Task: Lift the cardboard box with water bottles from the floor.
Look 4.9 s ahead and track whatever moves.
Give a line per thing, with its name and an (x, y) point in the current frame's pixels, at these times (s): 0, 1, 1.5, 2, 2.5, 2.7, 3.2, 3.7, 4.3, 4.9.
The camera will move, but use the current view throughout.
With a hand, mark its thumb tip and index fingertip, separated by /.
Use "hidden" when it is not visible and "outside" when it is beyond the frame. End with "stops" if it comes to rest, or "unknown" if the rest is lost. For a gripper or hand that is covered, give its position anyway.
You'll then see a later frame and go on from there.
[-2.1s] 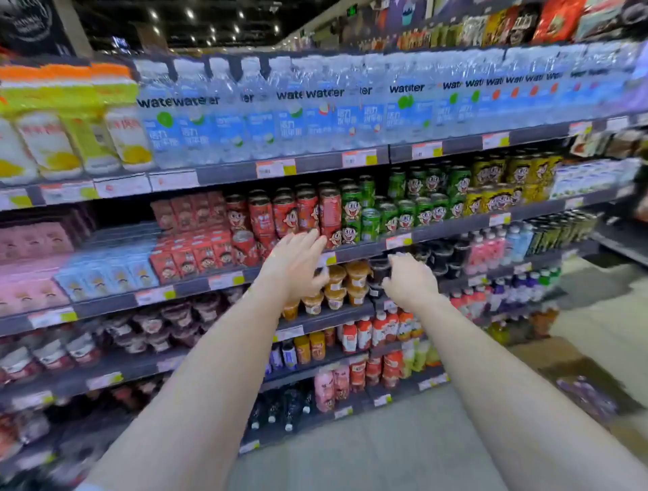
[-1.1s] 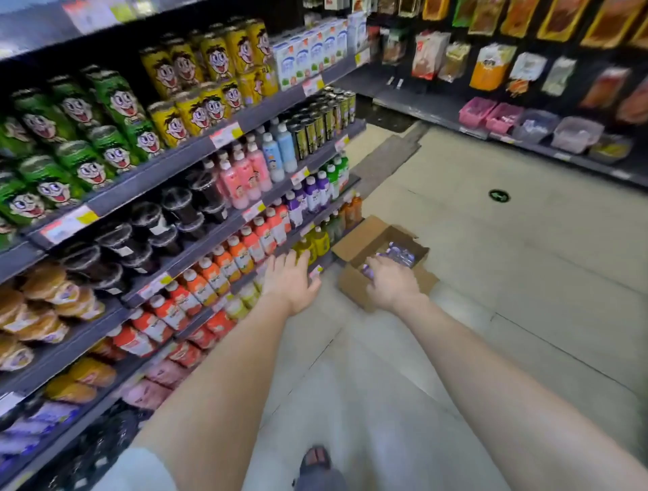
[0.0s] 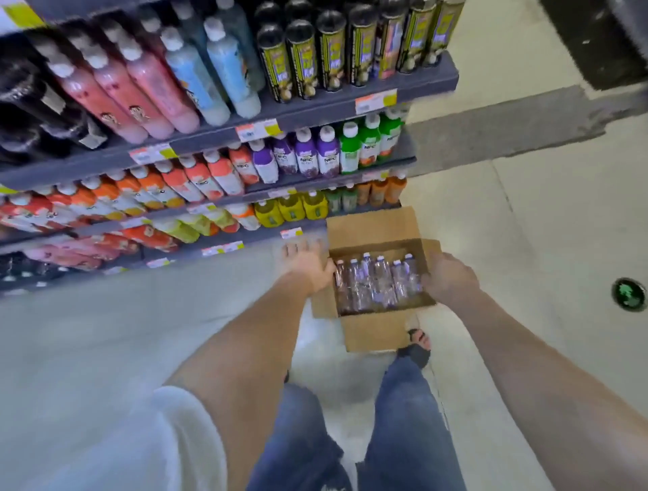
open cardboard box: (377, 279) (377, 279) (377, 279) (380, 277) (381, 276) (381, 277) (373, 281) (346, 276) (261, 348) (50, 481)
left hand: (329, 261)/(314, 240) (351, 276)/(336, 266) (345, 288)/(337, 273) (341, 279)/(330, 258) (332, 274)/(322, 255) (332, 275)/(322, 257) (321, 279)/(311, 257) (272, 279)/(256, 248) (151, 373)/(109, 343) outside
right hand: (424, 273)/(430, 258) (440, 275)/(443, 259) (420, 276)/(424, 267) (417, 267)/(425, 245) (420, 265)/(425, 243) (422, 265)/(425, 243) (422, 266)/(423, 240) (414, 262)/(414, 221) (344, 306)/(331, 255) (129, 408)/(86, 363)

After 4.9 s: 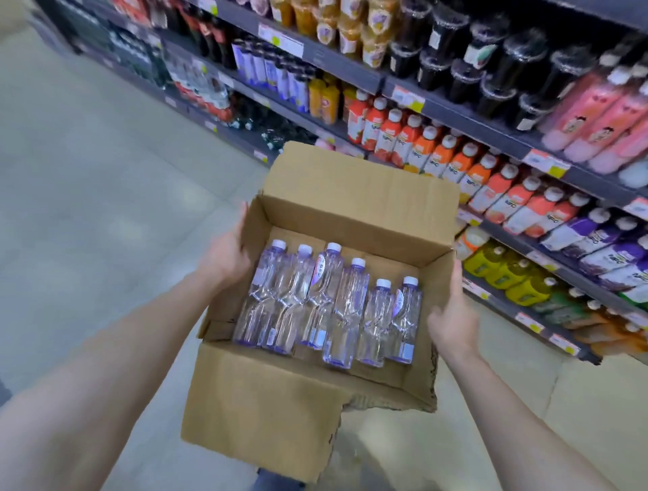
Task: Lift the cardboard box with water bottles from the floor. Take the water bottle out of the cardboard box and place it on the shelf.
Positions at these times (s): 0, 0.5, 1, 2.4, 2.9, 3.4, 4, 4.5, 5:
open cardboard box: (329, 304) (222, 196) (151, 126) (133, 127) (179, 163) (199, 172) stops
left hand: (242, 249)/(238, 201) (145, 151)/(140, 108) (78, 84)/(75, 47) (99, 87)/(108, 64) (149, 130)/(157, 113) (172, 142)/(178, 127) (166, 133)/(166, 129) (185, 141)/(187, 142) (204, 164)/(202, 163)
right hand: (443, 315)/(461, 260) (310, 200)/(324, 150) (227, 126)/(237, 80) (169, 131)/(185, 106) (205, 166)/(219, 149) (219, 174)/(232, 161) (209, 164)/(219, 165) (198, 158)/(206, 162) (200, 170)/(220, 174)

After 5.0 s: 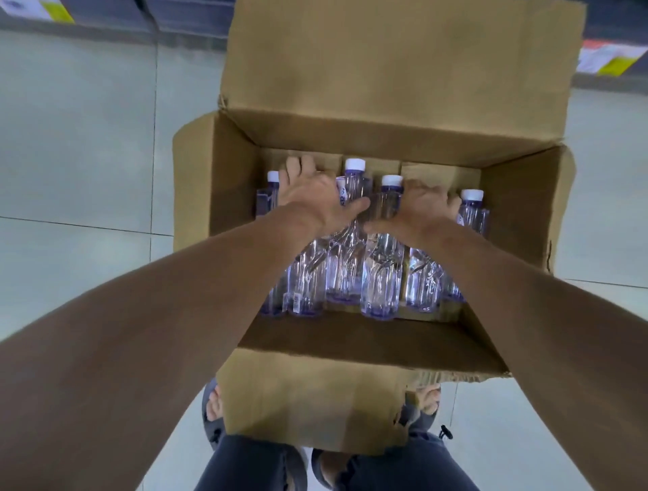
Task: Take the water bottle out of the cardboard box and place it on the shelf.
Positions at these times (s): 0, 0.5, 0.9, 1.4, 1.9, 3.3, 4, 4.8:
clear water bottle with white cap: (348, 233) (348, 243) (340, 264) hidden hidden hidden hidden hidden
clear water bottle with white cap: (384, 249) (387, 257) (389, 271) hidden hidden hidden hidden hidden
left hand: (370, 203)/(326, 192) (380, 224)/(333, 187) (367, 271)/(320, 215) unknown
right hand: (362, 227)/(406, 195) (371, 235)/(398, 210) (367, 282)/(390, 236) unknown

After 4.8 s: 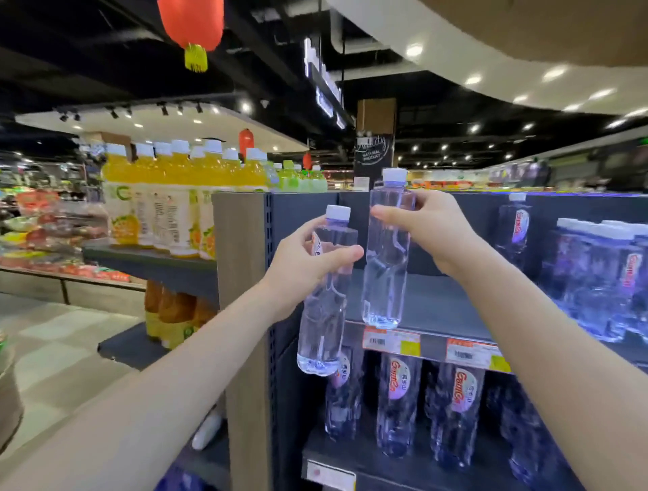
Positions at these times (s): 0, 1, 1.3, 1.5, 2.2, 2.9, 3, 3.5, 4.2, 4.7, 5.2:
clear water bottle with white cap: (327, 294) (334, 284) (332, 285) (331, 286) (347, 251) (354, 250) (354, 250) (352, 250) (353, 249) (353, 249) hidden
clear water bottle with white cap: (387, 251) (360, 240) (359, 239) (354, 237) hidden hidden hidden hidden hidden (394, 257) hidden
left hand: (362, 252)/(340, 222) (357, 245)/(352, 224) (350, 248)/(348, 229) (349, 249)/(347, 232) (367, 204)/(347, 204) (372, 237)/(361, 214) (367, 240)/(354, 222) (343, 253)/(339, 225) (355, 270)/(356, 240) outside unknown
right hand: (372, 211)/(382, 213) (362, 245)/(362, 220) (358, 247)/(362, 221) (348, 244)/(356, 217) (374, 223)/(369, 220) (351, 255)/(363, 226) (351, 252)/(363, 226) (347, 264)/(353, 222) (370, 278)/(390, 239) outside unknown

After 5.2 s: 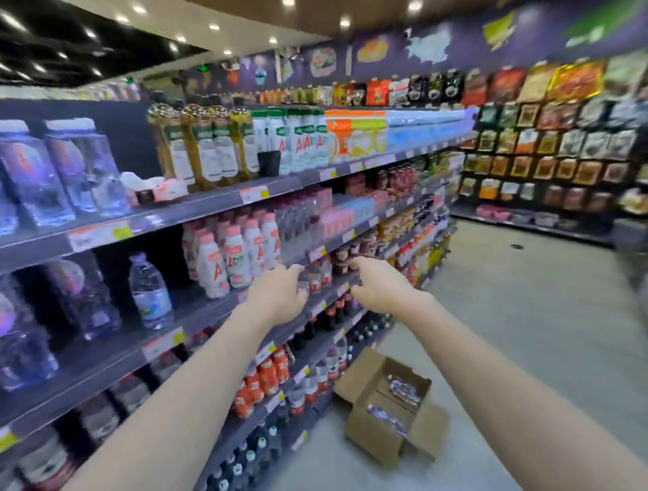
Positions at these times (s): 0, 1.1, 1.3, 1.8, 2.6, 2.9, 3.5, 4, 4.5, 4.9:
clear water bottle with white cap: (385, 421) (385, 421) (385, 421) (385, 421) (385, 421) (382, 424) (383, 426) (378, 399) (363, 338) (367, 274)
clear water bottle with white cap: (390, 417) (390, 417) (390, 417) (390, 417) (390, 417) (386, 417) (389, 413) (385, 389) (376, 323) (378, 255)
left hand: (301, 287)/(300, 266) (392, 286)/(386, 284) (388, 299)/(379, 299) (378, 337)/(370, 340) (381, 416)/(373, 418) (382, 419)/(364, 420) (385, 416)/(373, 425) (384, 392)/(371, 399) (371, 337)/(354, 337) (367, 270)/(342, 265)
right hand: (355, 282)/(352, 259) (414, 280)/(411, 278) (406, 289)/(402, 290) (389, 324)/(391, 327) (384, 399)/(379, 397) (383, 414)/(378, 409) (384, 411)/(383, 405) (382, 391)/(377, 383) (375, 327)/(367, 318) (372, 259)/(360, 244)

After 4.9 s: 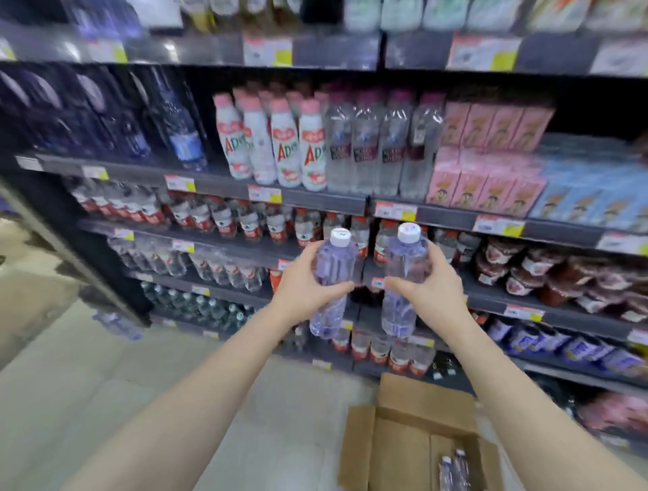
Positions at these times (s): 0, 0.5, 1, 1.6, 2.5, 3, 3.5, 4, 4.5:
clear water bottle with white cap: (332, 283) outside outside outside outside outside outside outside outside
clear water bottle with white cap: (404, 281) (161, 140) outside outside outside outside outside outside outside
left hand: (354, 281)/(331, 240) (30, 94)/outside outside outside outside outside outside outside outside
right hand: (387, 277)/(411, 239) (85, 104)/(164, 22) outside outside outside outside outside outside outside

